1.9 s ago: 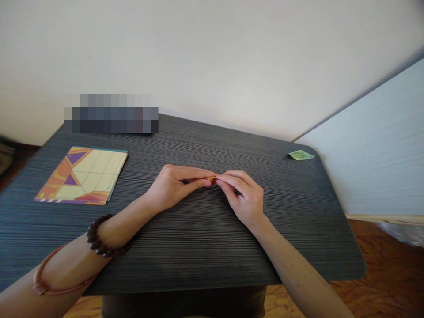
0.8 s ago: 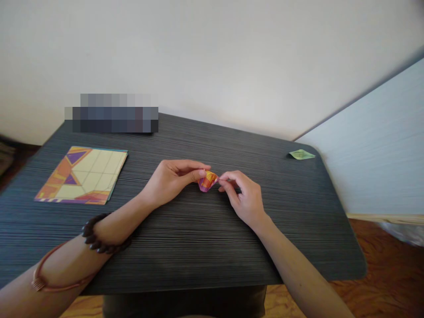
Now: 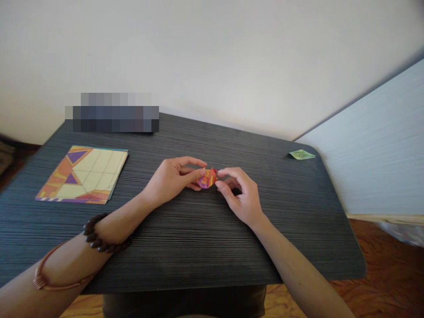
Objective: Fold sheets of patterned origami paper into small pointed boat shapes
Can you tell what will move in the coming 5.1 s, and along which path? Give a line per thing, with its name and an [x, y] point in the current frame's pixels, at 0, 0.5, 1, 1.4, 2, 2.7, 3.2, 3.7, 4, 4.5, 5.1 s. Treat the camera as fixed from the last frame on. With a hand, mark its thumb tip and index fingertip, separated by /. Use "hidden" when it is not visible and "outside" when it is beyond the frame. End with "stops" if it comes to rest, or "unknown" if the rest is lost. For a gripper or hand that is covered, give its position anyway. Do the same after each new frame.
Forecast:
left hand: [208, 172]/[207, 167] [207, 170]/[210, 169] [210, 179]/[212, 176] [212, 178]/[214, 177] [212, 176]/[215, 175] [210, 174]/[210, 173] [210, 173]/[211, 178] [210, 177]/[211, 177] [211, 179]/[212, 179] [211, 175]/[215, 174] [211, 177]/[213, 173]
right hand: [219, 186]/[217, 176] [224, 181]/[217, 175] [220, 184]/[216, 179] [221, 181]/[219, 175] [220, 182]/[218, 176] [222, 181]/[225, 174] [222, 182]/[222, 181] [221, 185]/[221, 183] [220, 182]/[221, 174] [217, 184]/[216, 180] [213, 192]/[217, 181]

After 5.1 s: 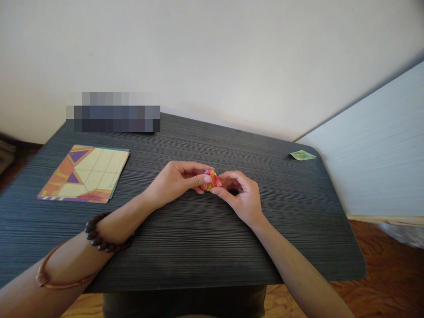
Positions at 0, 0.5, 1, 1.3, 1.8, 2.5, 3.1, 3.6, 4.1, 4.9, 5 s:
left hand: [212, 178]/[214, 173] [210, 173]/[213, 176] [211, 177]/[207, 172] [211, 179]/[207, 173] [212, 179]/[209, 174] [211, 170]/[212, 174] [215, 183]/[214, 186] [213, 178]/[211, 175] [214, 180]/[213, 178] [210, 175]/[208, 172] [209, 174]/[208, 171]
right hand: [213, 192]/[218, 181] [220, 187]/[217, 180] [222, 185]/[224, 177] [221, 186]/[219, 180] [221, 182]/[218, 184] [219, 187]/[220, 179] [223, 180]/[224, 182] [220, 182]/[218, 180] [222, 185]/[216, 179] [228, 183]/[229, 182] [232, 182]/[232, 181]

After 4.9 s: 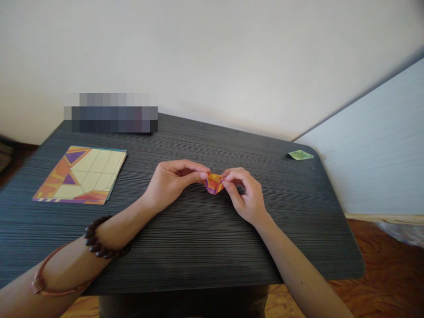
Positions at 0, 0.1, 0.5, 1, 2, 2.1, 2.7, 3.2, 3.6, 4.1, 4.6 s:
orange and purple origami boat: [214, 183] [216, 181] [221, 172] [220, 175] [217, 174] [217, 175] [217, 174] [216, 176] [215, 172] [217, 172] [212, 175]
left hand: [208, 175]/[206, 172] [207, 174]/[206, 171] [202, 169]/[202, 166] [209, 178]/[203, 166] [210, 178]/[204, 175] [210, 177]/[204, 176] [207, 180]/[203, 178] [207, 178]/[203, 180] [206, 176]/[200, 175] stops
right hand: [226, 183]/[227, 182] [230, 182]/[231, 181] [241, 176]/[243, 174] [240, 178]/[242, 176] [228, 180]/[228, 180] [228, 180]/[229, 180] [225, 185]/[236, 172] [228, 182]/[240, 177] [230, 180]/[234, 173] [233, 178]/[234, 175] [231, 176]/[228, 172]

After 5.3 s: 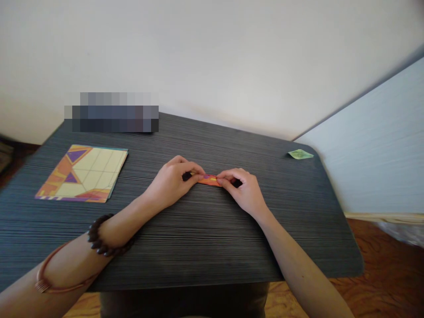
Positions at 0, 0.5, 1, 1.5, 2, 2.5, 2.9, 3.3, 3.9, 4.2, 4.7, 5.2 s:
left hand: [203, 176]/[204, 174] [200, 177]/[209, 181] [205, 180]/[206, 180] [205, 178]/[207, 180] [204, 178]/[206, 175] [205, 181]/[210, 179] [203, 176]/[204, 177] [202, 178]/[208, 173] [202, 177]/[207, 177] [203, 178]/[204, 179] [205, 185]/[206, 187] [203, 185]/[207, 183]
right hand: [220, 180]/[218, 179] [218, 182]/[218, 178] [221, 185]/[212, 184] [217, 184]/[216, 184] [222, 185]/[223, 181] [219, 187]/[219, 178] [222, 185]/[216, 185] [221, 182]/[217, 180] [218, 181]/[214, 175] [218, 182]/[215, 180] [216, 188]/[214, 187] [220, 189]/[215, 183]

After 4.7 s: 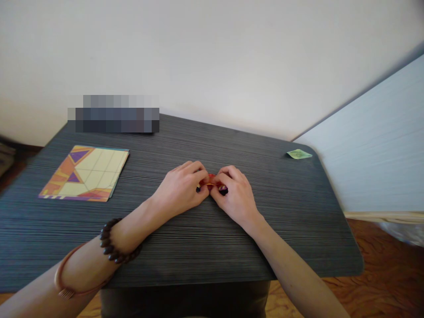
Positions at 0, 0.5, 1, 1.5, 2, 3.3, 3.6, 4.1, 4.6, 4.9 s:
left hand: [205, 185]/[206, 186] [203, 184]/[206, 182] [203, 185]/[206, 183] [202, 186]/[207, 177] [191, 178]/[193, 177] [196, 179]/[199, 178] stops
right hand: [216, 187]/[213, 187] [219, 188]/[215, 182] [224, 182]/[218, 182] [223, 181]/[218, 183] [225, 180]/[225, 179] [222, 183]/[221, 181] [221, 184]/[222, 180] [227, 184]/[223, 184] [227, 183]/[221, 181] [226, 184]/[219, 181]

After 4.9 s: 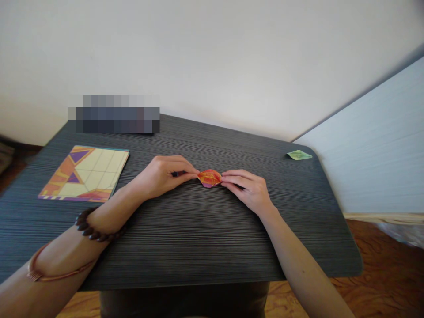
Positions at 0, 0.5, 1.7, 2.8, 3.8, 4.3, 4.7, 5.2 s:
orange and purple origami boat: [210, 178] [209, 178] [210, 178] [210, 182] [211, 178] [216, 173] [289, 168] [308, 170]
left hand: [196, 177]/[199, 176] [195, 175]/[198, 176] [200, 176]/[203, 176] [200, 183]/[199, 181] [200, 178]/[198, 178] [196, 167]/[196, 168] [207, 176]/[205, 177] [209, 182]/[208, 181]
right hand: [226, 185]/[220, 182] [226, 183]/[219, 182] [228, 179]/[215, 182] [222, 184]/[218, 180] [227, 183]/[220, 181] [238, 178]/[232, 176] [309, 177]/[304, 173] [326, 178]/[321, 169]

